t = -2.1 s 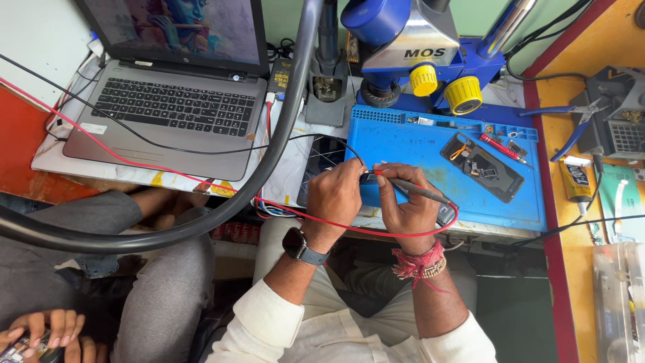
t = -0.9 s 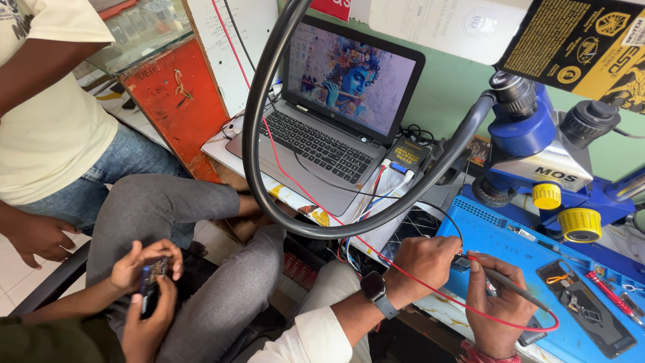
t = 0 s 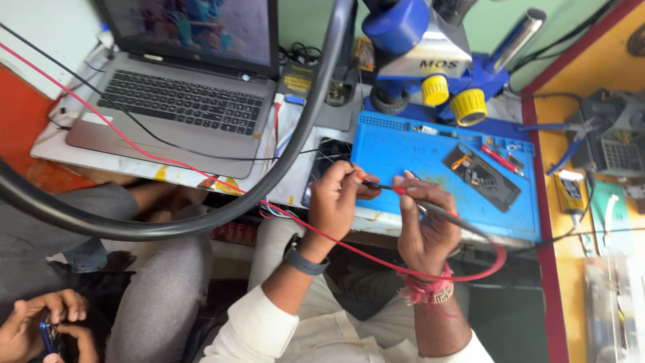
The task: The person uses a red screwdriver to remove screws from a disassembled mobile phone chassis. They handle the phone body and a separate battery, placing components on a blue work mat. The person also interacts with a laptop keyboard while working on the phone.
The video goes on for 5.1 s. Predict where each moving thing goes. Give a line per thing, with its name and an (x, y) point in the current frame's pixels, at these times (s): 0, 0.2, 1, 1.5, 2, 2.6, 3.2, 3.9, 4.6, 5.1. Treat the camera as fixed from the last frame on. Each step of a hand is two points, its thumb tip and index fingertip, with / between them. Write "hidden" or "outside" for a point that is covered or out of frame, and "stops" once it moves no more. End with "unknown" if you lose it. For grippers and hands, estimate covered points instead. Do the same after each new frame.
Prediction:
black keypad phone: (415, 184) (415, 184) (415, 184) (415, 184) (415, 184) (441, 203) (421, 179) (379, 228) (360, 246) (361, 246)
phone battery: (381, 219) (383, 228) (374, 305) (384, 276) (391, 273) (390, 273) (380, 274) (394, 249) (360, 252) (366, 245)
multimeter probe with red lead: (435, 210) (409, 240) (346, 290) (346, 284) hidden hidden hidden hidden hidden hidden
multimeter probe with black lead: (369, 184) (360, 230) (341, 293) hidden hidden hidden hidden hidden hidden hidden
left hand: (359, 173)/(364, 179) (344, 215)/(349, 220) (323, 272)/(331, 281) (326, 267)/(333, 278) (356, 274)/(340, 280) (413, 225)/(428, 200) (413, 196)/(400, 165) (357, 210)/(386, 204) (350, 227)/(366, 222) (356, 233)/(368, 218)
right hand: (405, 194)/(410, 190) (393, 244)/(399, 237) (352, 311)/(356, 294) (389, 283)/(390, 278) (394, 275)/(390, 274) (386, 274)/(389, 280) (380, 277)/(388, 276) (397, 249)/(413, 233) (361, 256)/(362, 231) (365, 267)/(386, 242)

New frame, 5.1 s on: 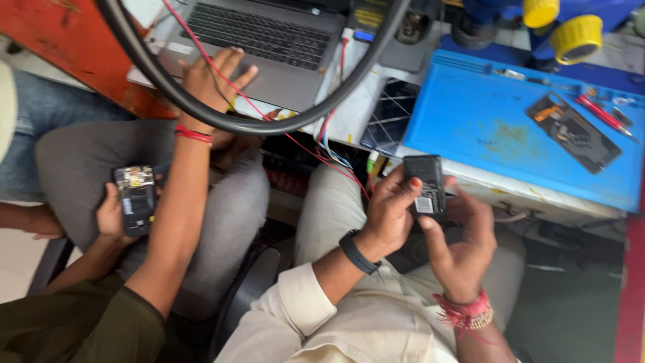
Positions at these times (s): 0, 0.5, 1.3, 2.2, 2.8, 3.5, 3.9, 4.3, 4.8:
black keypad phone: (425, 188) (416, 188) (436, 206) (416, 222) (410, 222) (405, 223) (406, 230) (408, 231) (432, 232)
left hand: (417, 182)/(431, 169) (418, 184)/(443, 177) (444, 200)/(472, 188) (434, 213)/(455, 190) (429, 216)/(455, 197) (423, 216)/(447, 199) (432, 217)/(450, 201) (433, 218)/(449, 200) (439, 225)/(460, 199)
right hand: (422, 217)/(450, 194) (428, 237)/(457, 213) (461, 234)/(445, 229) (439, 250)/(426, 240) (432, 250)/(422, 238) (424, 253)/(414, 241) (424, 245)/(412, 241) (430, 245)/(416, 244) (460, 238)/(426, 255)

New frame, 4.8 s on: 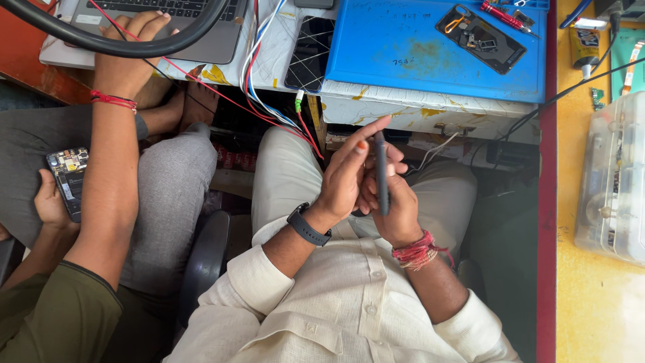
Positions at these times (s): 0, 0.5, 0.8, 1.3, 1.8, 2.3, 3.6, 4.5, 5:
black keypad phone: (381, 172) (392, 166) (389, 170) (404, 167) (418, 163) (394, 120) (390, 44) (408, 75) (412, 154)
phone battery: hidden (390, 175) (387, 177) (402, 172) (417, 168) (395, 125) (392, 48) (406, 81) (409, 158)
left hand: (363, 146)/(384, 121) (380, 163)/(390, 160) (379, 162)/(388, 167) (381, 147)/(394, 165) (406, 153)/(416, 159) (385, 115)/(390, 112) (385, 39)/(389, 40) (398, 68)/(409, 61) (400, 143)/(418, 133)
right hand: (395, 163)/(368, 186) (415, 168)/(373, 176) (413, 171)/(374, 177) (430, 167)/(383, 173) (444, 165)/(402, 169) (446, 164)/(398, 168) (384, 182)/(385, 172) (399, 165)/(404, 151) (430, 154)/(423, 134)

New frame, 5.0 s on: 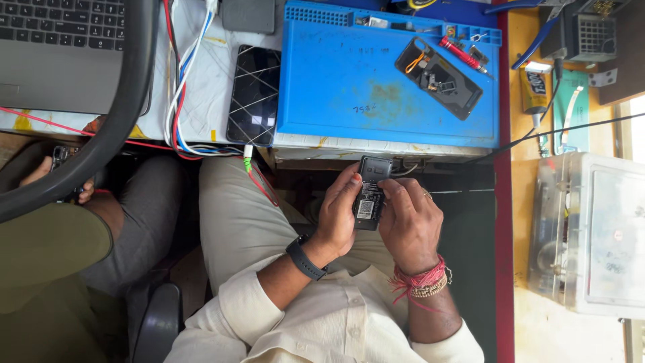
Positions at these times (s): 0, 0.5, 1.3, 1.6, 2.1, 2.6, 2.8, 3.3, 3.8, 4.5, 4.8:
black keypad phone: (371, 194) (356, 200) (360, 197) (347, 189) (328, 125) (344, 90) stops
phone battery: (369, 202) (354, 208) (362, 209) (423, 195) (409, 133) (420, 110) (422, 109) (417, 110) stops
red screwdriver: (464, 55) (464, 55) (464, 55) (464, 55) (464, 55) (464, 55) (464, 55) (460, 56) (468, 58) (356, 113) (351, 108)
left hand: (356, 177)/(373, 164) (346, 185)/(362, 173) (345, 181)/(365, 172) (325, 173)/(358, 172) (329, 114)/(332, 84) (352, 94)/(342, 71) (355, 109)/(342, 70) (341, 127)/(328, 76) (342, 134)/(311, 73) (324, 132)/(307, 74) (326, 129)/(309, 73)
right hand: (391, 198)/(383, 180) (370, 191)/(369, 187) (363, 215)/(378, 201) (447, 186)/(442, 174) (400, 138)/(409, 122) (409, 115)/(420, 99) (415, 119)/(428, 96) (464, 72)/(470, 60) (447, 74)/(460, 69) (351, 124)/(374, 86) (345, 119)/(363, 83)

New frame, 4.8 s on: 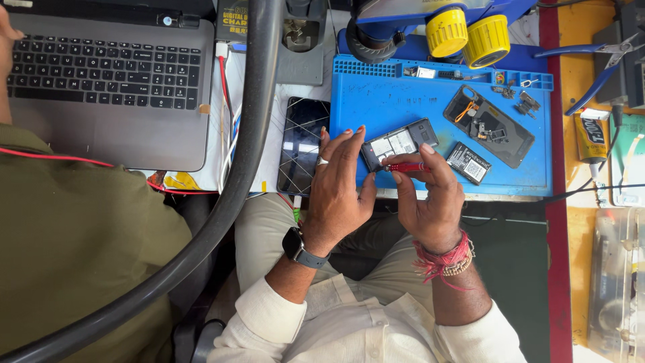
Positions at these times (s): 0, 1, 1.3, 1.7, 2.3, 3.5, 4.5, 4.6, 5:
red screwdriver: (406, 166) (399, 161) (397, 165) (394, 164) (396, 162) (397, 156) (401, 155) (411, 151) (432, 142)
right hand: (395, 171)/(421, 145) (395, 161)/(404, 136) (381, 170)/(405, 139) (395, 159)/(398, 139) (394, 157)/(397, 137) (394, 159)/(401, 133) (391, 160)/(414, 127) (400, 155)/(433, 118) (417, 154)/(453, 118)

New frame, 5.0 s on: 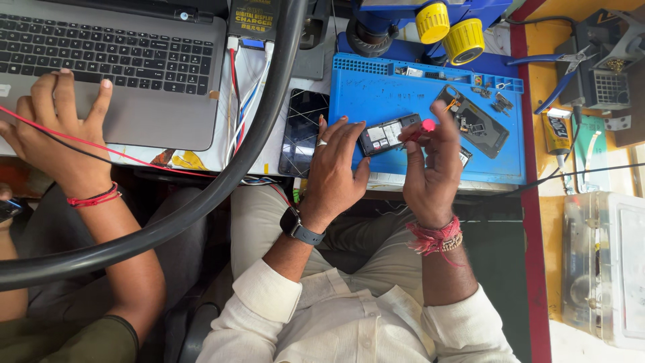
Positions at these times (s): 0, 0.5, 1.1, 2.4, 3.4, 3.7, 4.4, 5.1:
red screwdriver: (421, 130) (436, 133) (425, 132) (393, 111) (396, 106) (383, 110) (393, 112) (392, 113)
right hand: (408, 143)/(439, 108) (420, 133)/(466, 105) (413, 132)/(450, 106) (381, 117)/(391, 88) (382, 116)/(388, 83) (376, 119)/(380, 87) (380, 118)/(387, 90) (392, 110)/(395, 79)

